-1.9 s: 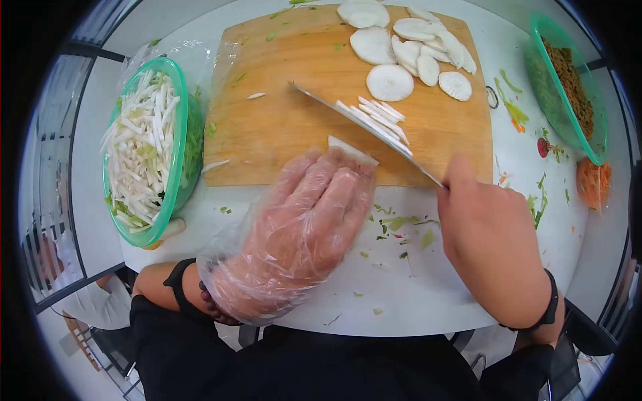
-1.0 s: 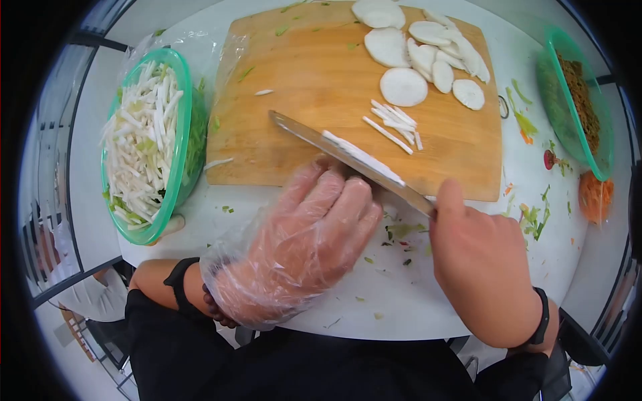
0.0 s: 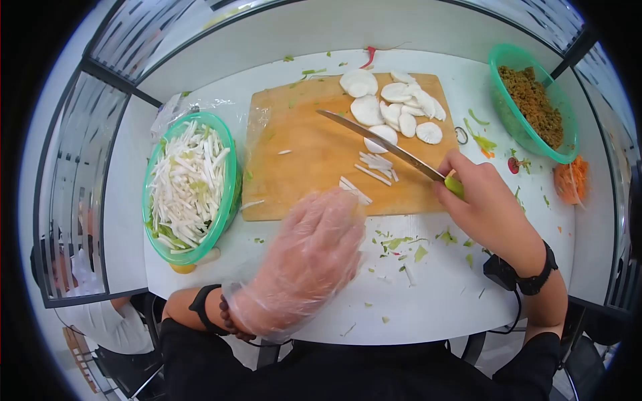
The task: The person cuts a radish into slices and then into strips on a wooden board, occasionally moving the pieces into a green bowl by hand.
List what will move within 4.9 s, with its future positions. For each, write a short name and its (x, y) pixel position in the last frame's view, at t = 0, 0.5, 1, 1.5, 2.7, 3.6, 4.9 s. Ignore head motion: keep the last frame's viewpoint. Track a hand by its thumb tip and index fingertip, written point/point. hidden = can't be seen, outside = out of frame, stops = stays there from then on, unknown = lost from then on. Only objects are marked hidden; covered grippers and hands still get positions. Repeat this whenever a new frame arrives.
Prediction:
kitchen knife with green handle: (411, 159) (409, 144) (409, 151) (402, 149) stops
small cluster of radish strips: hidden hidden (400, 136) hidden hidden (379, 132) (379, 132)
left hand: (350, 255)/(361, 217) (238, 202)/(317, 189) (101, 226)/(270, 108) (114, 193)/(266, 95) (343, 259)/(326, 105) (322, 199)/(324, 113) (328, 204)/(312, 202)
right hand: (442, 188)/(446, 180) (441, 184)/(446, 166) (443, 178)/(446, 160) (283, 234)/(277, 207) (356, 187)/(333, 159) (344, 184)/(344, 174) (392, 109)/(394, 149)

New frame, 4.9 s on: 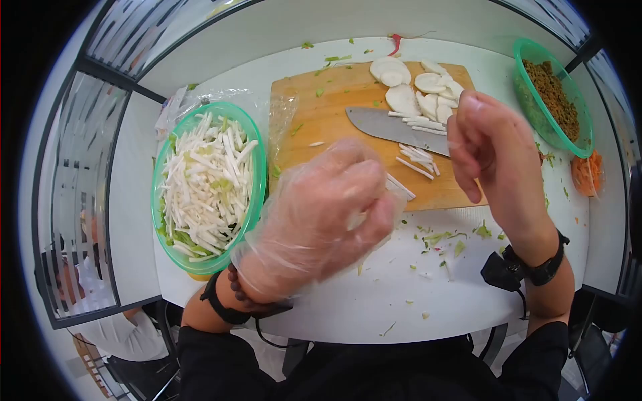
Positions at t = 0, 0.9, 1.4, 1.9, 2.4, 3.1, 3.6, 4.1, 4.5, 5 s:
kitchen knife with green handle: (433, 139) (433, 139) (433, 139) (434, 143) (432, 196) (497, 147) (557, 98) (580, 100) (574, 106) (563, 103)
bunch of radish strips: (418, 160) (418, 160) (418, 160) (418, 160) (418, 160) (418, 160) (429, 168) (347, 119) (354, 130) (355, 129)
small cluster of radish strips: (421, 123) (421, 123) (421, 123) (401, 125) (394, 179) hidden hidden hidden hidden hidden
left hand: (384, 202)/(367, 201) (397, 197)/(366, 236) (307, 111)/(386, 118) (364, 195)/(365, 155) (377, 190)/(373, 176) (373, 171)/(389, 158) (426, 178)/(437, 165) (365, 116)/(347, 113) (359, 149)/(337, 133) (353, 142)/(341, 133)
right hand: (459, 104)/(459, 145) (528, 83)/(531, 86) (499, 152)/(494, 127) (493, 179)/(479, 149) (491, 219)/(474, 195) (538, 166)/(532, 150) (581, 124)/(572, 112) (601, 132)/(594, 121) (596, 137)/(590, 127) (586, 129)/(580, 119)

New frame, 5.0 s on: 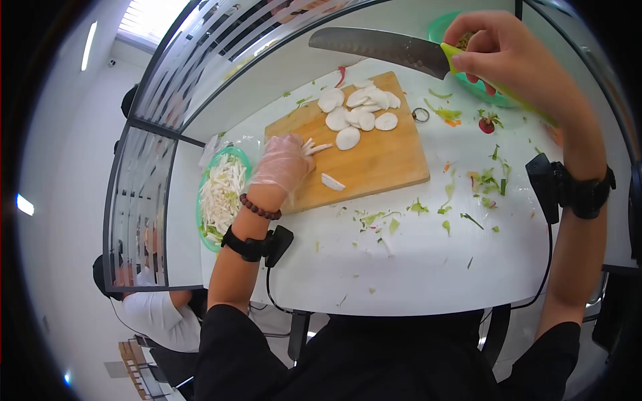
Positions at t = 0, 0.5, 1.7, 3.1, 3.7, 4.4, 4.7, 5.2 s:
kitchen knife with green handle: (423, 56) (433, 51) (431, 60) (366, 155) (370, 168) (367, 172) stops
partly cut radish slice: (332, 182) (332, 182) (332, 182) (332, 182) (354, 168) (358, 168) stops
bunch of radish strips: (313, 148) (208, 156) hidden hidden hidden hidden hidden hidden
left hand: (305, 158)/(300, 154) (202, 169)/(198, 173) (200, 171)/(195, 172) (342, 215)/(344, 181) (348, 219)/(352, 189) (346, 223)/(354, 184) stops
right hand: (452, 62)/(452, 57) (468, 63)/(469, 60) (467, 70)/(466, 62) (389, 165)/(397, 157) (395, 177)/(402, 169) (408, 186)/(399, 173) (398, 179)/(403, 172) (400, 183)/(405, 174)

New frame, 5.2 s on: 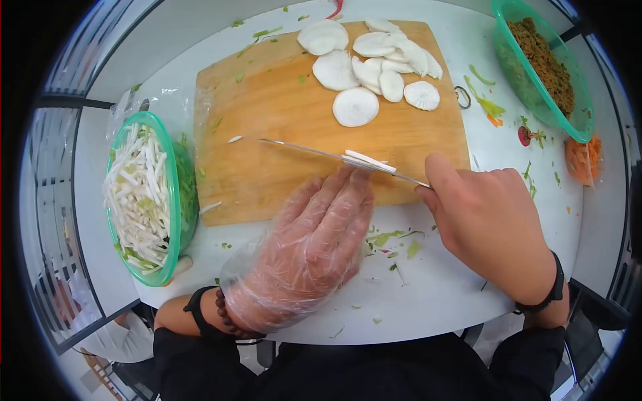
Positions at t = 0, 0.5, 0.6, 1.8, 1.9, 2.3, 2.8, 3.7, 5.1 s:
kitchen knife with green handle: (376, 168) (382, 171) (372, 165) (543, 54) (557, 64) (599, 74) (578, 67) (443, 113) (395, 163)
partly cut radish slice: (365, 165) (366, 163) (367, 164) (417, 156) (404, 150) hidden hidden hidden hidden
round white radish slice: (355, 106) (355, 106) (355, 106) (355, 106) (355, 106) (355, 106) (355, 106) (382, 153) (376, 169)
left hand: (346, 247)/(367, 193) (344, 248)/(365, 193) (345, 248)/(367, 193) (385, 156)/(386, 141) (373, 143)/(370, 135) (103, 172)/(95, 175) (379, 123)/(360, 84) (372, 201)/(404, 160) (354, 235)/(366, 199)
right hand: (434, 198)/(453, 193) (432, 198)/(442, 190) (417, 192)/(431, 187) (558, 93)/(574, 104) (569, 101)/(584, 117) (612, 121)/(603, 120) (589, 98)/(600, 111) (481, 136)/(496, 143) (442, 207)/(452, 211)

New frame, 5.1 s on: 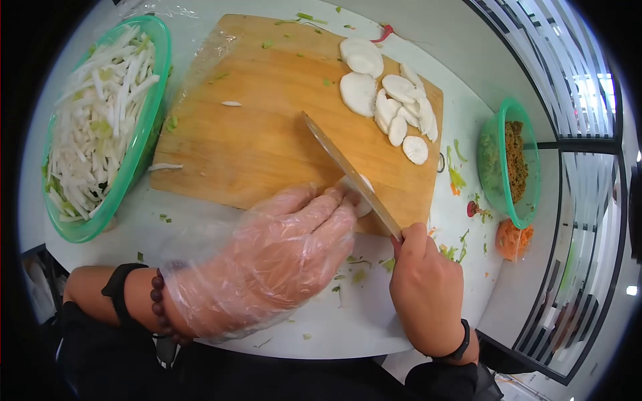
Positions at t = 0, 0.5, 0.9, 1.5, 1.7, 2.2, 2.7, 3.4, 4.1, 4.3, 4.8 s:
kitchen knife with green handle: (369, 195) (386, 170) (363, 197) (365, 216) (368, 217) (369, 216) (368, 200) (362, 202) (366, 190) (367, 193) (378, 173)
left hand: (320, 250)/(343, 220) (316, 252)/(347, 216) (313, 251)/(344, 219) (317, 248)/(342, 226) (319, 244)/(342, 224) (318, 247)/(343, 225) (308, 252)/(353, 218) (320, 256)/(333, 231) (314, 255)/(336, 225) (316, 255)/(337, 227) (316, 253)/(343, 221)
right hand: (397, 246)/(407, 252) (396, 217)/(417, 228) (390, 240)/(406, 246) (397, 253)/(407, 248) (398, 249)/(406, 246) (399, 252)/(405, 244) (396, 237)/(404, 236) (401, 251)/(406, 248) (392, 236)/(411, 246) (392, 240)/(411, 247) (397, 219)/(414, 229)

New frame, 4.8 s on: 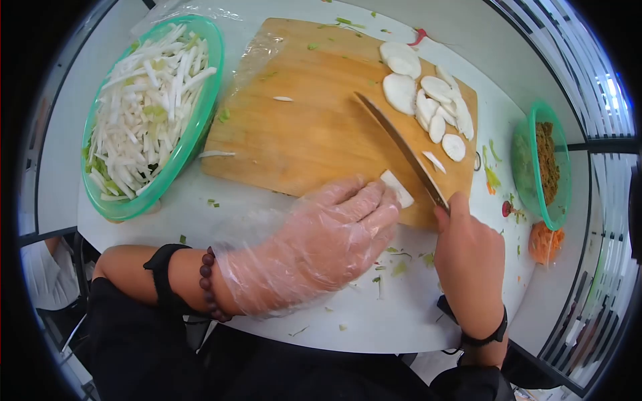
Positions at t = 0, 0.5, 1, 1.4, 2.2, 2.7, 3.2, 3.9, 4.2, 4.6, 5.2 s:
kitchen knife with green handle: (419, 168) (406, 194) (401, 188) (406, 197) (407, 209) (397, 190) (400, 205) (412, 209) (422, 197) (401, 205) (408, 191)
left hand: (360, 242)/(387, 212) (356, 245)/(382, 219) (356, 243)/(386, 213) (358, 243)/(392, 208) (361, 246)/(375, 221) (359, 246)/(387, 215) (361, 242)/(385, 214) (351, 238)/(386, 212) (352, 238)/(386, 210) (360, 240)/(388, 210) (354, 237)/(391, 209)
right hand: (436, 214)/(453, 223) (429, 239)/(446, 247) (429, 234)/(440, 240) (428, 236)/(447, 244) (434, 251)/(449, 253) (430, 246)/(439, 247) (428, 247)/(443, 250) (434, 245)/(449, 248) (438, 239)/(459, 245) (431, 247)/(445, 250) (426, 229)/(446, 237)

